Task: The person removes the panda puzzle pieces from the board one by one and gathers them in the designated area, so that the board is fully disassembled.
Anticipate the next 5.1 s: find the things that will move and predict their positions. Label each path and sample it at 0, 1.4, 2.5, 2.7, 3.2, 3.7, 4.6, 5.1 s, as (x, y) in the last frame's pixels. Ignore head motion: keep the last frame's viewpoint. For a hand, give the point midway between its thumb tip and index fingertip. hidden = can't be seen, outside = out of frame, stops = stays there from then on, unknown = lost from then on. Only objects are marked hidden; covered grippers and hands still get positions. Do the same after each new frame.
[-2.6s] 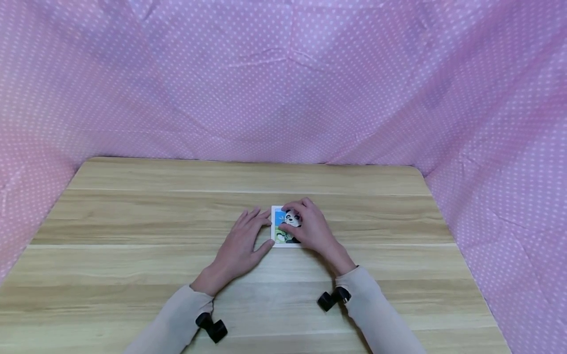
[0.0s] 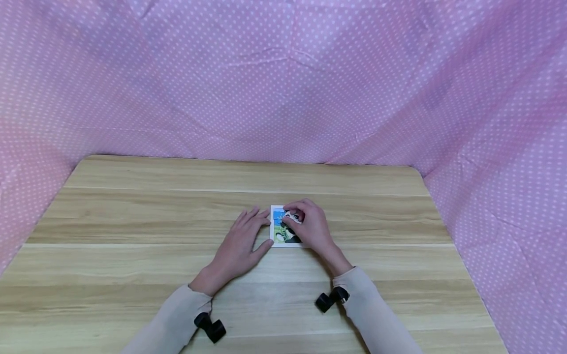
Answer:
blue sky corner puzzle piece: (279, 215) (281, 212) (296, 206) (301, 207) (316, 204) (325, 204) (331, 206) (331, 206)
right hand: (281, 216) (284, 213) (300, 210) (305, 210) (320, 207) (330, 206) (335, 207) (336, 208)

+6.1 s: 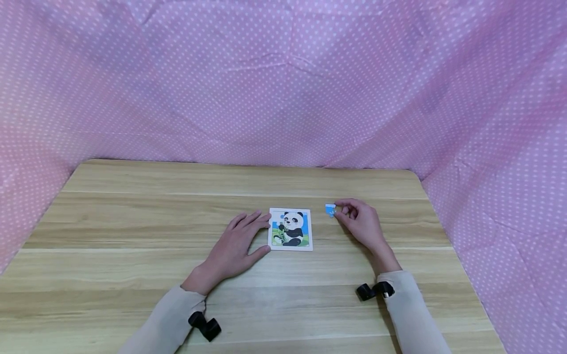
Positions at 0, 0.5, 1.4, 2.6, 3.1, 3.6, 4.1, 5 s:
right hand: (335, 210) (335, 209) (319, 211) (287, 227) (280, 232) stops

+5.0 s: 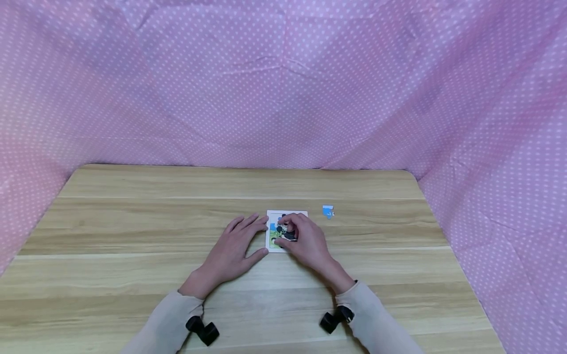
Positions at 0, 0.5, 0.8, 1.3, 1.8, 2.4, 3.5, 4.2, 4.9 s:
blue-green puzzle piece with panda paw: (276, 230) (276, 230) (276, 229) (276, 230) (276, 229) (277, 226) (302, 226) (318, 228) (330, 226)
right hand: (275, 235) (275, 233) (279, 232) (280, 230) (280, 228) (281, 226) (306, 227) (323, 229) (335, 226)

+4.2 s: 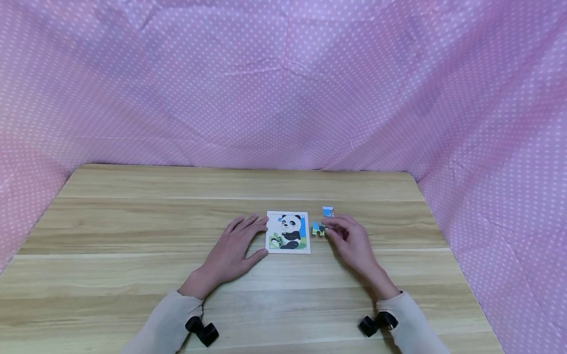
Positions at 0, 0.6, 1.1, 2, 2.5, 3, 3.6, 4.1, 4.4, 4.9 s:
blue-green puzzle piece with panda paw: (318, 229) (330, 227) stops
right hand: (323, 229) (335, 227) (335, 229) (335, 228) (335, 228) (334, 229) (336, 226) (330, 226) (322, 228) (304, 233)

